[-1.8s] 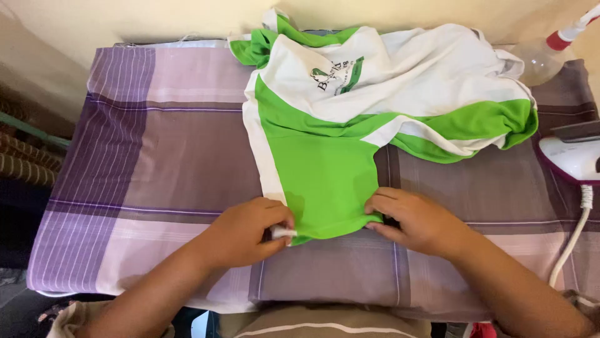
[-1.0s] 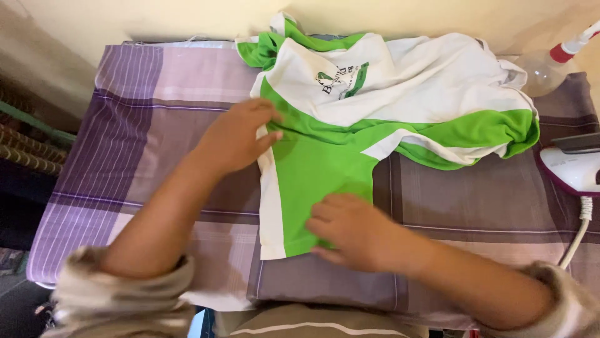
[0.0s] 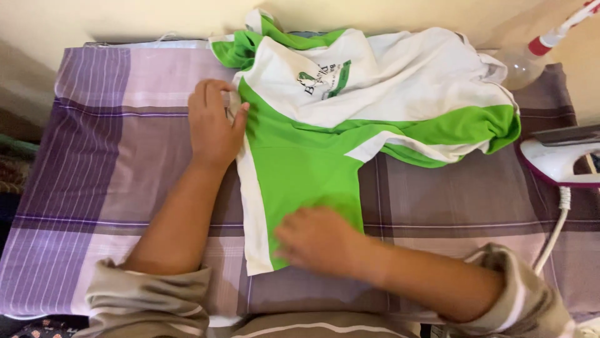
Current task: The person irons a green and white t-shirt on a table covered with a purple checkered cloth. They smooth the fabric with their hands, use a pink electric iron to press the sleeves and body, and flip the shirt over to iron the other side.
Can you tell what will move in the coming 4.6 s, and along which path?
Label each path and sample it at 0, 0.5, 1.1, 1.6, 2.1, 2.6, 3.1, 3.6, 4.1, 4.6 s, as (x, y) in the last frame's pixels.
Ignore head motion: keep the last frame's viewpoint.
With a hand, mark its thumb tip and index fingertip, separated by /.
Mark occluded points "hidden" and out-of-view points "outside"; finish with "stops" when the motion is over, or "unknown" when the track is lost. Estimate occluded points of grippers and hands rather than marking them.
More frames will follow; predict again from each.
left hand: (244, 105)/(230, 89) (327, 194)/(341, 170) (335, 213)/(347, 170) (326, 198)/(343, 170) (236, 121)/(225, 106) (232, 110)/(220, 88) (235, 112)/(228, 94) (233, 116)/(229, 97) (321, 199)/(334, 167) (321, 199)/(337, 167)
right hand: (274, 255)/(289, 239) (355, 236)/(354, 211) (365, 179)/(377, 174) (369, 162)/(373, 157) (316, 245)/(320, 244) (269, 260)/(249, 254) (273, 261)/(259, 250) (250, 291)/(257, 266) (360, 257)/(352, 234) (365, 243)/(368, 246)

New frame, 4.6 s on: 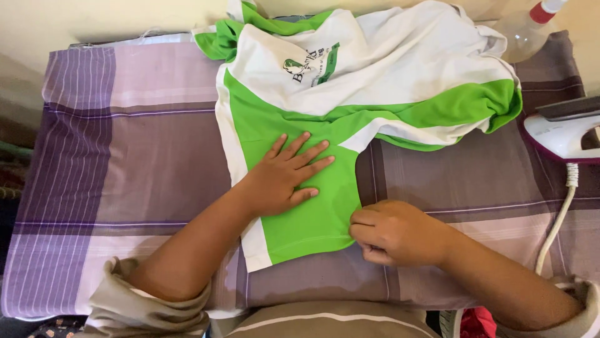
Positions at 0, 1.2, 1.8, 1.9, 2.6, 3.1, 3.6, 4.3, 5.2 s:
green and white t-shirt: (345, 111) (339, 110) (332, 109) stops
pink and white electric iron: (567, 132) (567, 132) outside outside (491, 120) (281, 175) (267, 171) (259, 176) (264, 198)
left hand: (318, 193)/(333, 159) (320, 236)/(319, 162) (258, 161)/(253, 131) (241, 149)/(237, 128) (229, 141)/(224, 119) (217, 138)/(217, 122) (215, 137)/(214, 124) (210, 138)/(210, 123) (213, 141)/(216, 128)
right hand: (364, 238)/(367, 242) (431, 161)/(451, 126) outside outside (495, 107)/(516, 65) (291, 166)/(278, 143) (275, 162)/(263, 145) (268, 177)/(256, 162) (274, 210)/(264, 194)

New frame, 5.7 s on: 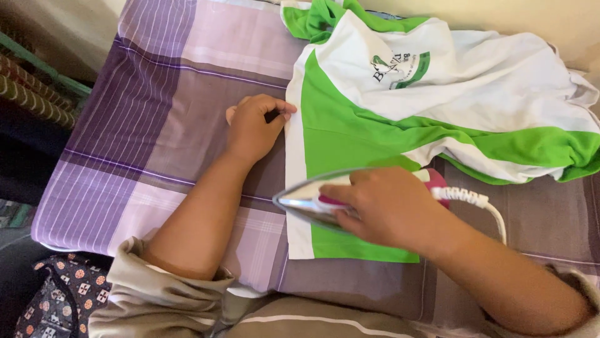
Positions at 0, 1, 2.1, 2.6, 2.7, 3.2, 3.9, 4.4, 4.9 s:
pink and white electric iron: (352, 199) (343, 217) (355, 202) (349, 176) (345, 172) (357, 174) (380, 176) (374, 181) (355, 159)
right hand: (339, 212)/(327, 197) (324, 237)/(310, 218) (341, 213)/(332, 198) (330, 180)/(323, 160) (325, 170)/(324, 156) (333, 167)/(334, 151) (364, 166)/(366, 149) (360, 176)/(358, 157) (334, 153)/(333, 139)

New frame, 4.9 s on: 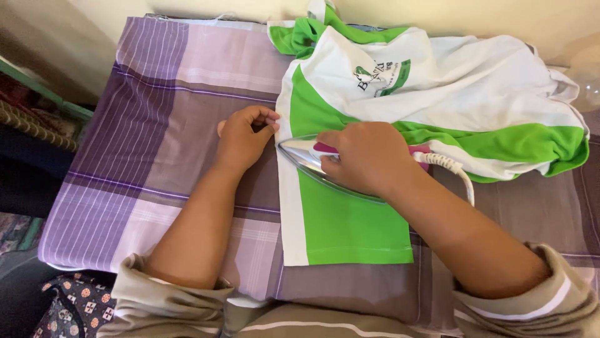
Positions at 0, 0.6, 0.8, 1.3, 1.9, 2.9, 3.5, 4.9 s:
pink and white electric iron: (345, 161) (336, 167) (336, 169) (337, 194) (344, 218) (334, 227) (364, 216) (378, 181)
right hand: (324, 158)/(323, 145) (316, 168)/(312, 154) (317, 172)/(314, 160) (319, 207)/(309, 190) (325, 239)/(315, 223) (314, 243)/(311, 228) (343, 226)/(334, 208) (359, 169)/(363, 154)

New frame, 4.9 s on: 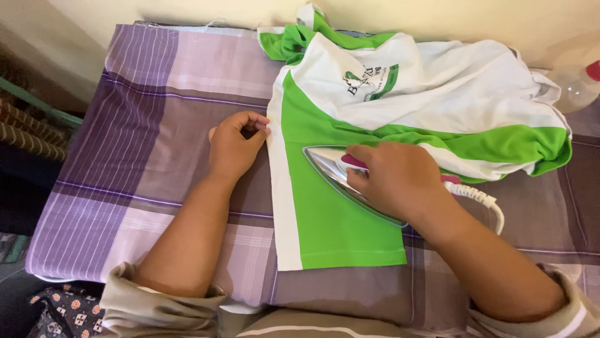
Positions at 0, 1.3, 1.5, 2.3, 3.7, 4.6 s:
pink and white electric iron: (367, 181) (332, 177) (326, 165) (316, 189) (320, 237) (362, 198)
right hand: (348, 170)/(352, 156) (311, 173)/(311, 165) (305, 160)/(306, 152) (297, 195)/(294, 181) (301, 254)/(300, 240) (345, 195)/(342, 176)

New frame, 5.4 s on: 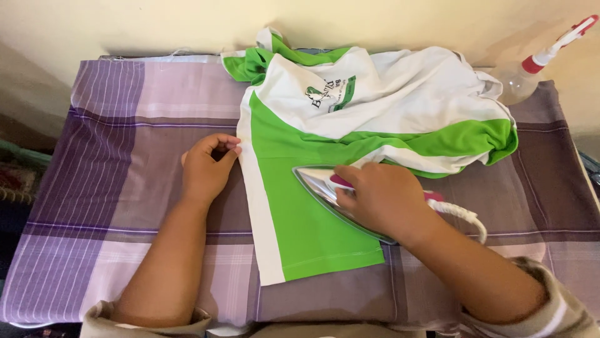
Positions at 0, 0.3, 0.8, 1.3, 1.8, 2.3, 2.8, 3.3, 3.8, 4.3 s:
pink and white electric iron: (354, 198) (358, 194) (338, 194) (306, 168) (305, 187) (302, 198) (295, 198) (315, 223) (326, 238) (310, 249)
left hand: (238, 152)/(239, 144) (240, 152)/(241, 142) (237, 151)/(237, 141) (221, 140)/(229, 133) (228, 146)/(242, 138) (227, 146)/(240, 137) (236, 143)/(241, 137) stops
right hand: (337, 191)/(340, 175) (339, 187)/(344, 173) (319, 190)/(319, 173) (279, 162)/(281, 151) (282, 182)/(283, 171) (284, 207)/(281, 194) (271, 205)/(266, 190) (295, 234)/(287, 217) (306, 256)/(305, 240) (291, 272)/(288, 258)

